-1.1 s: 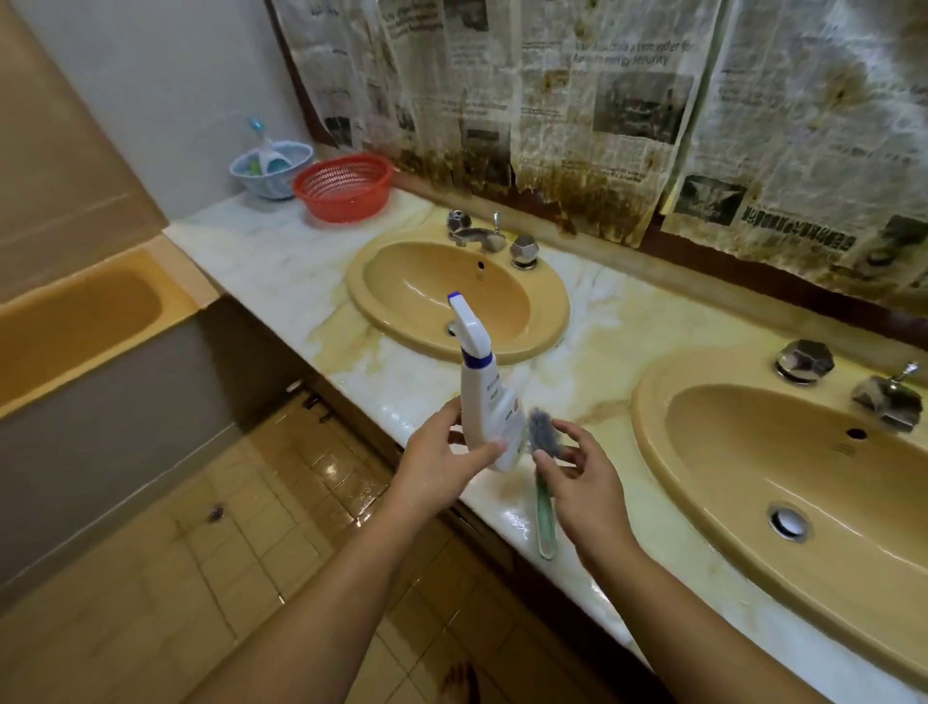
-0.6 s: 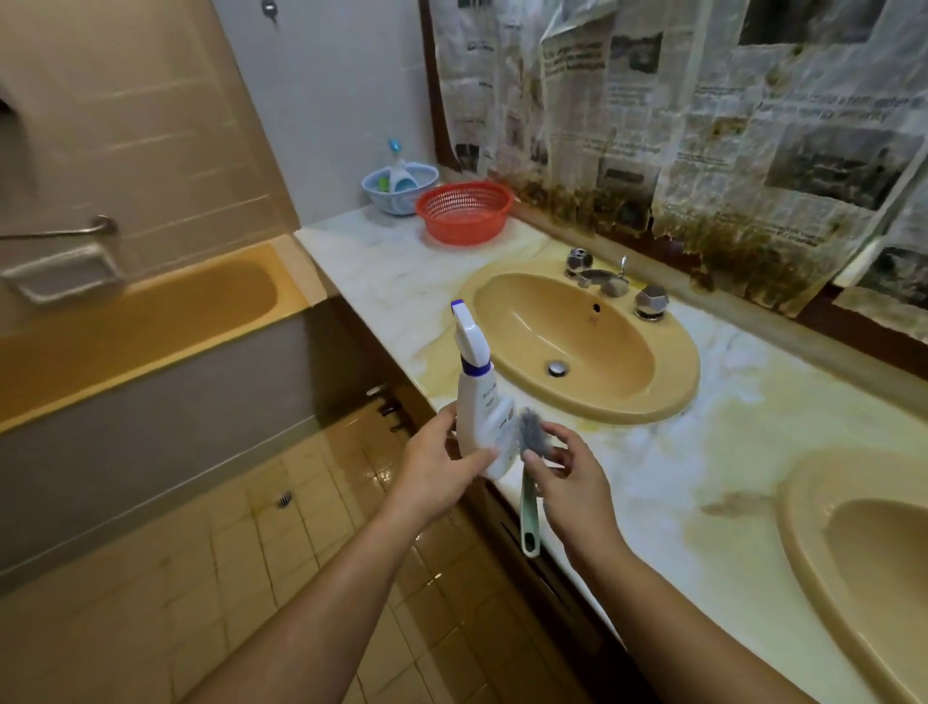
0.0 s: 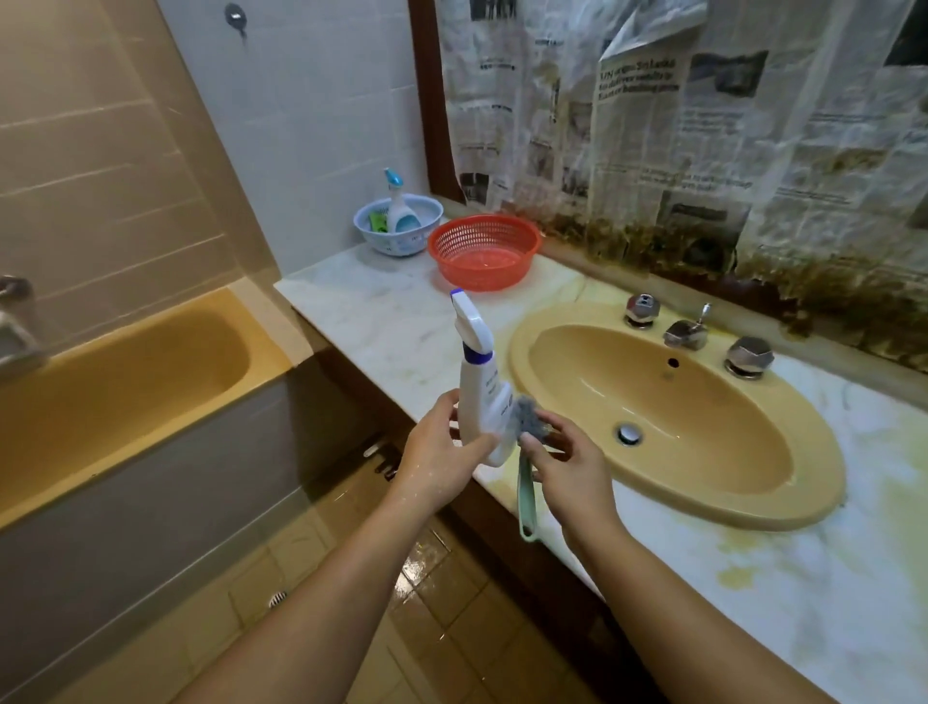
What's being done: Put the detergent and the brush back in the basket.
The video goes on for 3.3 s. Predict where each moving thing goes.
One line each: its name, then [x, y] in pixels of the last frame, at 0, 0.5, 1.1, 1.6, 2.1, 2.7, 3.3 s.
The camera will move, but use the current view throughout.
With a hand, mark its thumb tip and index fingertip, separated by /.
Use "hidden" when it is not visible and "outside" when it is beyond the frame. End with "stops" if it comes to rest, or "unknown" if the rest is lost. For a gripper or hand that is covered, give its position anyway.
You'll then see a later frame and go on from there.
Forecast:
white spray bottle with dark blue collar: [481, 386] [421, 255] [425, 196] [454, 187] [482, 220] [481, 220] [500, 226]
green-handled brush with grey bristles: [526, 467] [447, 319] [442, 254] [465, 228] [485, 263] [486, 259] [502, 260]
left hand: [497, 433]/[474, 392] [432, 291]/[414, 264] [429, 227]/[424, 204] [458, 212]/[461, 189] [475, 244]/[486, 221] [465, 240]/[475, 222] [482, 246]/[491, 223]
right hand: [523, 435]/[533, 408] [449, 296]/[455, 278] [448, 237]/[460, 226] [472, 213]/[477, 202] [491, 251]/[501, 246] [487, 256]/[503, 249] [501, 255]/[515, 256]

